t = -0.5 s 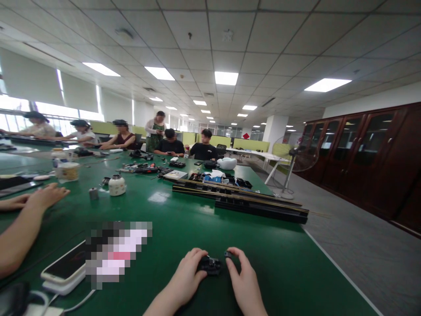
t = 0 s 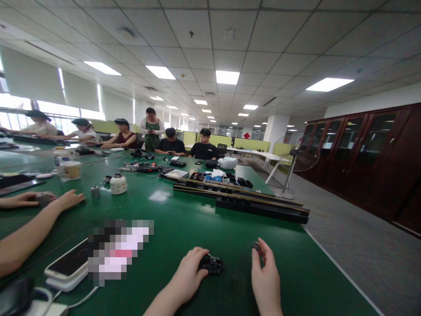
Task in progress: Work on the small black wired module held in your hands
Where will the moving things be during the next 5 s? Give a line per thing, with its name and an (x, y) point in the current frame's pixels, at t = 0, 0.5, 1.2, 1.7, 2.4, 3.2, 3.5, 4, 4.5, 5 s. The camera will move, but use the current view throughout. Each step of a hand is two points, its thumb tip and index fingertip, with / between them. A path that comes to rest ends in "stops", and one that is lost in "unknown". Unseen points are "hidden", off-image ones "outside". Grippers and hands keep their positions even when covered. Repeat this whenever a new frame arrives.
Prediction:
small black and silver clip-on part: (256, 247) (256, 246) (241, 252) (216, 263) (215, 263) stops
right hand: (255, 248)/(257, 240) (255, 248)/(257, 239) (240, 253)/(240, 247) (220, 269)/(217, 260) (218, 271)/(213, 264) (218, 276)/(212, 268) (220, 277)/(213, 263) (222, 277)/(216, 259) stops

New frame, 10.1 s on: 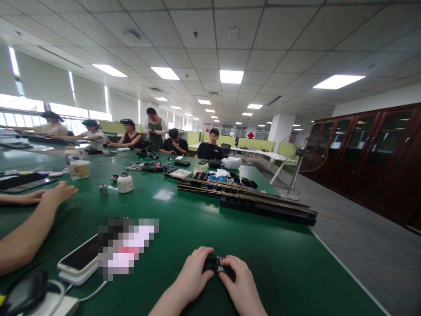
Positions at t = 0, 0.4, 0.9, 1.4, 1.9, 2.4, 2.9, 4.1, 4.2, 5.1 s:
small black wired module: (214, 263) (214, 264) (214, 263) (214, 263) (216, 263) (216, 264) (215, 264) (213, 263) (214, 263) (219, 254)
small black and silver clip-on part: (220, 265) (220, 265) (220, 264) (222, 262) (242, 252) (256, 248) (253, 248) (219, 264) (219, 265) (222, 254)
left hand: (208, 274)/(214, 253) (208, 272)/(215, 255) (207, 272)/(215, 253) (207, 271)/(214, 255) (207, 271)/(215, 252) (207, 272)/(215, 254) (207, 272)/(216, 254) (208, 270)/(216, 255) (207, 270)/(216, 254) (217, 258)/(215, 239)
right hand: (224, 273)/(220, 267) (223, 272)/(219, 266) (223, 272)/(219, 265) (225, 269)/(221, 262) (242, 254)/(241, 245) (255, 250)/(258, 242) (252, 251)/(253, 241) (222, 275)/(216, 266) (223, 275)/(216, 266) (228, 262)/(226, 248)

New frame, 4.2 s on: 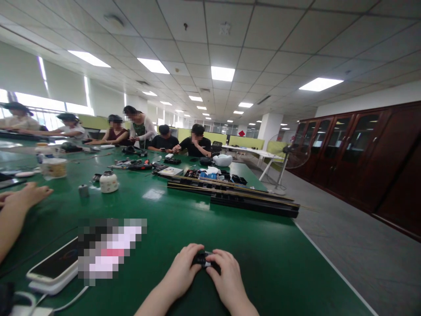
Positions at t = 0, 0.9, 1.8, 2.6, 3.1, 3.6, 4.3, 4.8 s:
small black wired module: (203, 259) (207, 250) stops
small black and silver clip-on part: (208, 260) (210, 250) stops
left hand: (196, 266)/(205, 250) (205, 253)/(204, 235) (204, 250)/(202, 238) (205, 253)/(202, 238) (206, 255)/(203, 240) (205, 256)/(202, 236) stops
right hand: (211, 269)/(205, 262) (216, 257)/(215, 243) (216, 255)/(218, 242) (216, 256)/(216, 243) stops

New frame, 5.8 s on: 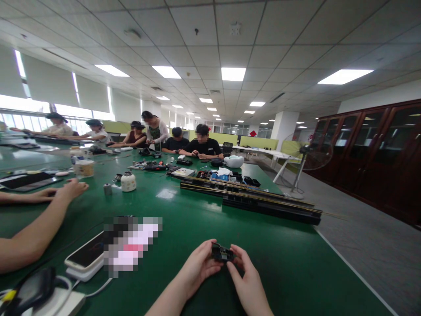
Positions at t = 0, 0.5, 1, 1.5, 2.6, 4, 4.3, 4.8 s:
small black and silver clip-on part: (224, 255) (223, 254) (223, 255) (223, 258) (249, 249) (226, 259) (225, 259) (221, 261)
left hand: (213, 243)/(216, 241) (213, 245)/(223, 248) (215, 245)/(223, 246) (214, 244)/(223, 247) (209, 241)/(215, 242) (211, 242)/(217, 243) (212, 242)/(218, 245) (214, 245)/(219, 250)
right hand: (230, 262)/(230, 247) (229, 262)/(229, 247) (230, 263)/(229, 248) (227, 267)/(222, 257) (249, 252)/(247, 242) (228, 265)/(225, 256) (226, 266)/(222, 257) (224, 271)/(218, 261)

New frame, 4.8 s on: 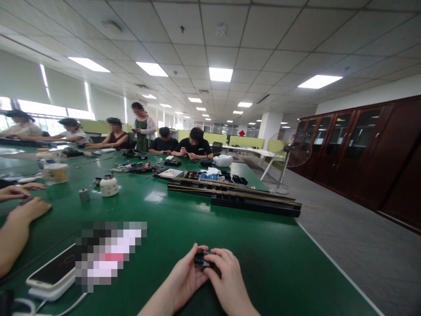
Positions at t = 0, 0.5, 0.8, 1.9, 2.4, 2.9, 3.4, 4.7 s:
small black wired module: (203, 260) (204, 261) (205, 259) (209, 253) (209, 252) (208, 253) (205, 262) (203, 263)
small black and silver clip-on part: (207, 261) (207, 262) (208, 261) (211, 253) (212, 253) (211, 253) (209, 262) (209, 263)
left hand: (200, 245)/(205, 249) (206, 255)/(208, 252) (208, 265)/(209, 254) (207, 264)/(202, 239) (206, 260)/(205, 236) (205, 259)/(203, 236) (199, 269)/(201, 243) (198, 273)/(207, 253)
right hand: (210, 270)/(204, 261) (210, 271)/(203, 260) (211, 271)/(205, 256) (216, 260)/(214, 249) (216, 260)/(215, 247) (216, 262)/(216, 246) (216, 270)/(212, 254) (211, 270)/(207, 264)

